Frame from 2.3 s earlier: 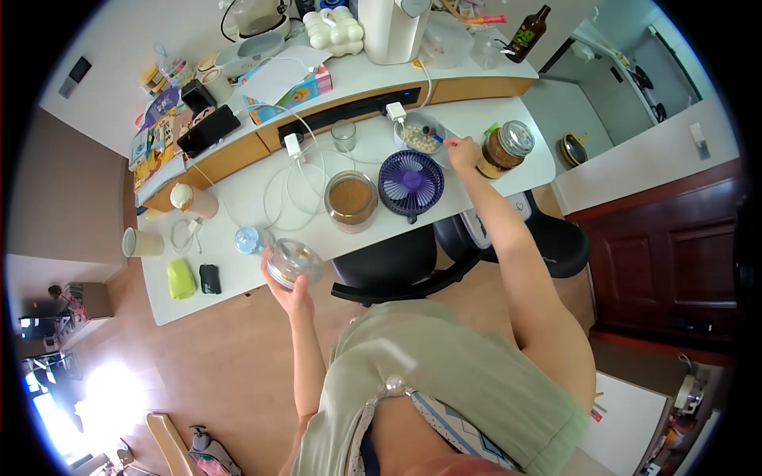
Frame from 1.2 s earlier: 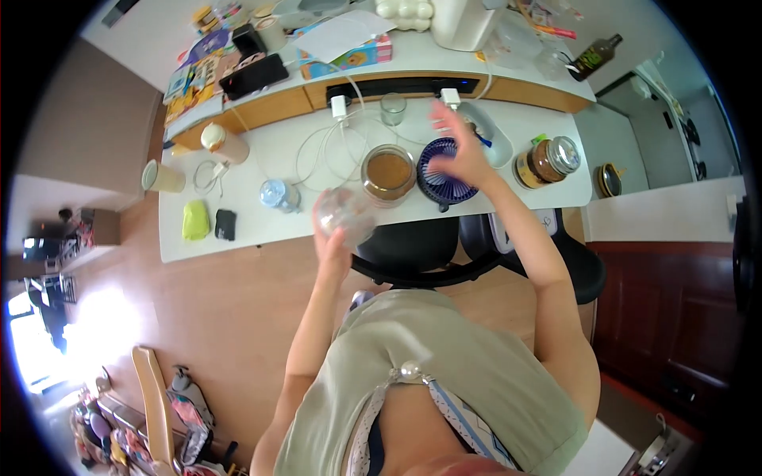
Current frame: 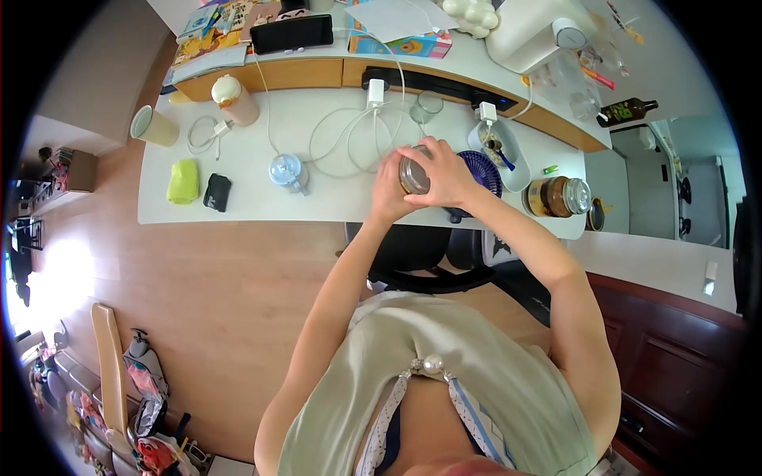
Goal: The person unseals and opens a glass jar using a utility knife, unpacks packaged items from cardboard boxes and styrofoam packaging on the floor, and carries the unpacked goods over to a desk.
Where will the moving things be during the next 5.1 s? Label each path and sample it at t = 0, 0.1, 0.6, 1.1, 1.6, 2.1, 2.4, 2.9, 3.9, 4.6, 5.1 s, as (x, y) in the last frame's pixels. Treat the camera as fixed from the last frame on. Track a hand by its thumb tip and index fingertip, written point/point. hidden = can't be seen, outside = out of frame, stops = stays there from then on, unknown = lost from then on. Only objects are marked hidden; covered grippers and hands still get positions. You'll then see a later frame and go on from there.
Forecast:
large glass jar with yellow label: (416, 176) (416, 176) (416, 176) (416, 176) (425, 178) (443, 204) (468, 362) outside outside (465, 438) (460, 430)
glass jar lid: (417, 170) (416, 170) (423, 175) (424, 175) (428, 173) (451, 176) (520, 301) outside outside (457, 435) (454, 424)
left hand: (431, 196)/(406, 150) (431, 196)/(406, 150) (418, 165)/(405, 145) (409, 156)/(411, 148) (438, 212)/(411, 147) (446, 219)/(450, 138) (485, 339)/(542, 268) outside outside (452, 430)/(460, 437) (448, 422)/(459, 425)
right hand: (414, 195)/(403, 153) (414, 195)/(404, 152) (409, 153)/(406, 141) (412, 138)/(414, 150) (437, 113)/(426, 130) (451, 239)/(500, 176) (550, 385)/(566, 323) outside outside (456, 435)/(464, 438) (451, 427)/(459, 431)

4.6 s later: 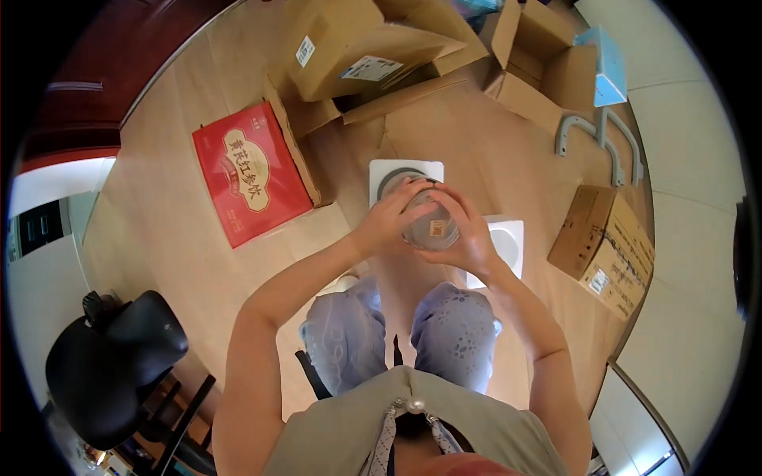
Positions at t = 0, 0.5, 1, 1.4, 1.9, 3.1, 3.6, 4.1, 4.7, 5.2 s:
large glass jar with yellow label: (418, 212) (409, 211) (402, 226) (402, 226) hidden hidden hidden hidden hidden hidden
glass jar lid: (433, 225) (411, 212) (412, 211) hidden hidden hidden hidden hidden hidden hidden
white styrofoam bottom half: (401, 182) (401, 182) (411, 207) (390, 250) hidden hidden hidden hidden hidden hidden
white styrofoam top half: (500, 250) (500, 250) (506, 238) (442, 174) (418, 201) (413, 211) (399, 218) (400, 220) (394, 215) (404, 222)
cardboard box with shipping label and purple tape: (539, 62) (539, 62) (539, 62) (539, 62) (539, 62) (539, 62) (539, 62) (533, 90) (504, 220) (517, 213)
left hand: (419, 244)/(437, 205) (410, 233)/(410, 187) (396, 240)/(376, 184) (334, 175)/(361, 140) (358, 170)/(383, 160) (362, 171)/(394, 170) (349, 193)/(374, 186) (354, 196)/(376, 191) (352, 192)/(373, 190) (356, 186)/(379, 184)
right hand: (422, 248)/(431, 192) (419, 232)/(432, 185) (482, 266)/(506, 256) (526, 208)/(486, 188) (454, 228)/(448, 219) (440, 228)/(450, 200) (486, 159)/(524, 121) (515, 145)/(529, 117) (491, 333)/(518, 284) (429, 278)/(447, 284)

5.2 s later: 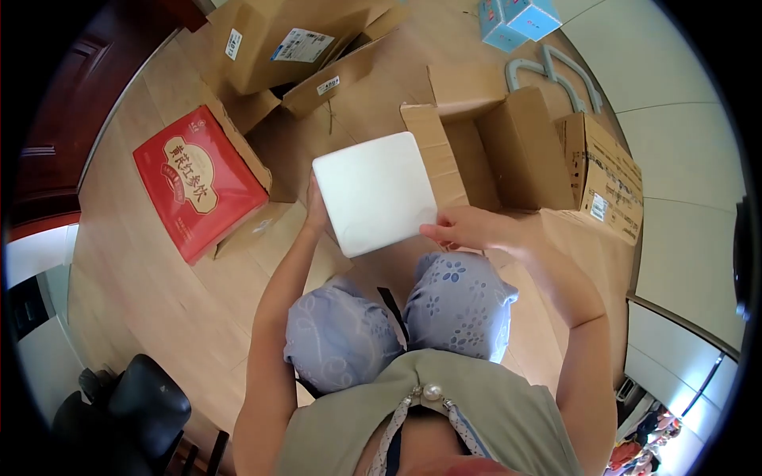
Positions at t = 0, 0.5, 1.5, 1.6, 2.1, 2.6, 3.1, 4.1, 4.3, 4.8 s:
white styrofoam bottom half: hidden hidden (544, 280) (605, 259) (563, 180) (560, 176) (551, 173) (546, 182) (536, 185) (579, 161)
white styrofoam top half: (375, 194) (368, 198) (501, 104) (584, 100) (566, 103) (548, 103) (522, 107) (518, 122) (506, 126) (547, 122)
cardboard box with shipping label and purple tape: (494, 161) (494, 161) (494, 161) (494, 161) (494, 161) (494, 161) (494, 161) (494, 161) (494, 161) (545, 141)
left hand: (312, 171)/(338, 165) (309, 192)/(324, 181) (305, 61)/(342, 59) (396, 1)/(432, 16) (480, 102)/(493, 117) (473, 124)/(488, 133) (469, 145)/(478, 144) (479, 141)/(496, 148) (483, 150)/(480, 162) (472, 150)/(500, 115)
right hand: (421, 236)/(444, 242) (419, 228)/(416, 186) (505, 193)/(518, 121) (579, 157)/(578, 111) (584, 143)/(570, 139) (570, 134)/(564, 135) (559, 122)/(560, 110) (529, 144)/(535, 135) (520, 146)/(525, 137) (545, 150)/(568, 135)

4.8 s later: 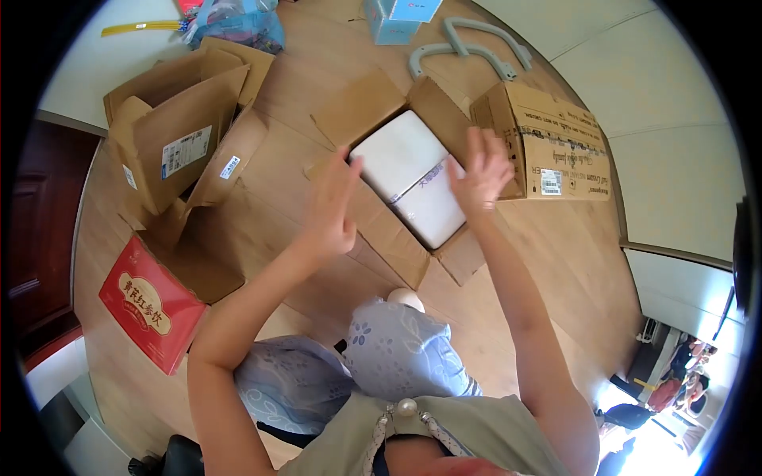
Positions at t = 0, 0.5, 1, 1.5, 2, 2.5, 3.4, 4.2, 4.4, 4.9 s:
cardboard box with shipping label and purple tape: (410, 181) (416, 181) (414, 182) (417, 180) (425, 179) (411, 181) (431, 192) hidden hidden hidden
left hand: (352, 207)/(364, 159) (409, 172)/(407, 136) (376, 120)/(359, 122) (339, 159)/(358, 131) (375, 97)/(368, 121) (382, 154)/(354, 119) (382, 148)/(370, 139) unknown
right hand: (454, 156)/(473, 130) (468, 223)/(470, 203) (479, 227)/(514, 204) (501, 161)/(476, 174) (473, 200)/(499, 173) (464, 226)/(468, 200) (477, 248)/(477, 224) unknown

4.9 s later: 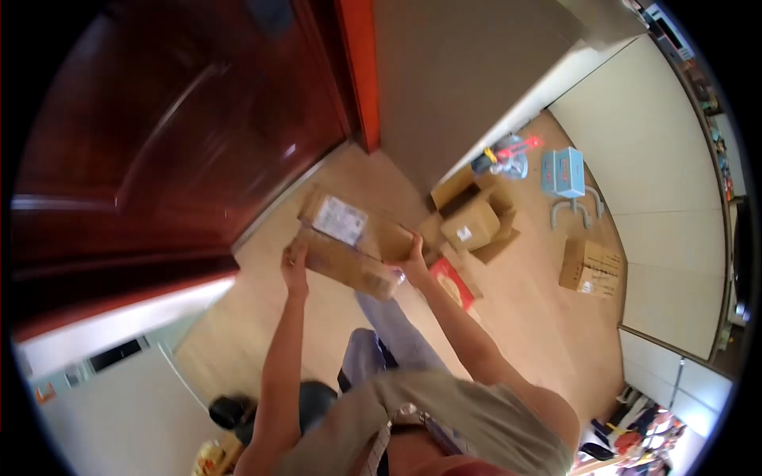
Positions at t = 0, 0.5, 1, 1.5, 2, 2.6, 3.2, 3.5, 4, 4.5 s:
cardboard box with shipping label and purple tape: (354, 242) (380, 181) (390, 187) stops
red gift box: (452, 283) (452, 283) (452, 283) (447, 294) (450, 286) (404, 228) (409, 237) (406, 237) (400, 282) (385, 214)
cardboard box of pink packages: (462, 276) (462, 276) (462, 276) (462, 276) (462, 276) (440, 287) (439, 288) (439, 293) (440, 290) (449, 303)
left hand: (303, 246)/(300, 241) (352, 167)/(349, 167) (357, 164)/(356, 166) (407, 235)/(414, 228) (428, 244)/(435, 261) (384, 217)/(389, 214) (388, 232)/(392, 227) (392, 227)/(396, 222) (409, 260)/(413, 255) (360, 212)/(366, 206)
right hand: (385, 265)/(406, 230) (392, 197)/(413, 184) (398, 199)/(413, 188) (437, 307)/(447, 296) (444, 306)/(447, 296) (429, 306)/(431, 312) (418, 304)/(425, 299) (446, 307)/(460, 307) (457, 315)/(466, 317) (418, 278)/(437, 281)

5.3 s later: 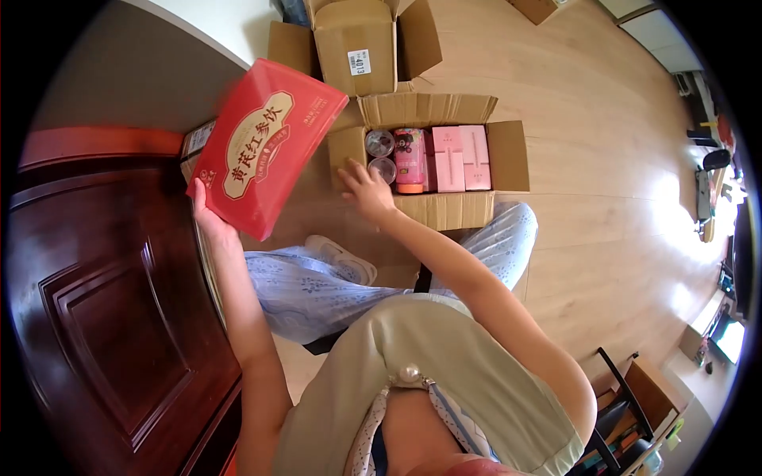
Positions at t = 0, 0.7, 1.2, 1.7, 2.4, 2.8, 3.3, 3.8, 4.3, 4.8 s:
red gift box: (264, 146) (274, 142) (300, 191) (285, 202) (333, 203) (282, 195) hidden hidden hidden outside
cardboard box of pink packages: (426, 161) (408, 182) stops
pink bottle with orange cap: (408, 159) (421, 152) (327, 178) (313, 216) (422, 154) (438, 205) outside hidden hidden outside
left hand: (194, 180)/(210, 166) (202, 163)/(222, 148) (258, 172)/(289, 160) (233, 192)/(257, 179) (239, 201)/(256, 177) (187, 194)/(209, 173) unknown
right hand: (352, 193)/(347, 169) (423, 179)/(444, 155) (292, 147)/(297, 115) (284, 179)/(284, 163) (404, 163)/(412, 133) (430, 221)/(433, 186) unknown

